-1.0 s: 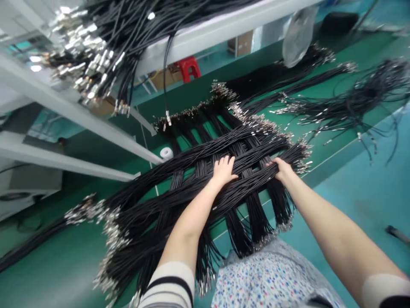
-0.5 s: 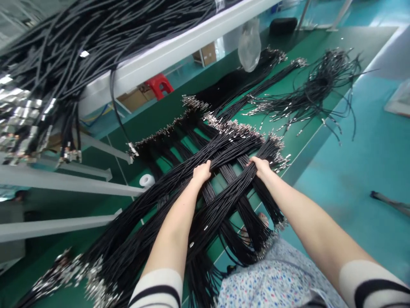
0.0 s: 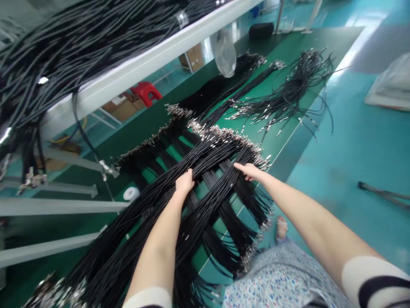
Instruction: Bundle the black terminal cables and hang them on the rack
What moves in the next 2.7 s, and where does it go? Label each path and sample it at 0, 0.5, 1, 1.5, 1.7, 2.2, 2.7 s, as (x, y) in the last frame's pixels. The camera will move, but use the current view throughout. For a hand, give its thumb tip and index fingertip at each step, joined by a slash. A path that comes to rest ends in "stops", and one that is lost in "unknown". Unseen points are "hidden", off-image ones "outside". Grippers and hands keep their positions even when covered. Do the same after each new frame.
straight bundle of black terminal cables: (215, 197) (230, 173) hidden hidden hidden hidden hidden
left hand: (193, 180)/(192, 172) (218, 163)/(209, 160) (322, 100)/(318, 98) (340, 85)/(333, 79) (327, 86)/(323, 84) (308, 76)/(306, 78) (311, 61)/(302, 63)
right hand: (235, 167)/(242, 171) (378, 220)/(383, 220) (372, 135)/(367, 138) (349, 77)/(345, 77) (338, 73)/(336, 73) (331, 55)/(330, 58) (335, 65)/(333, 68)

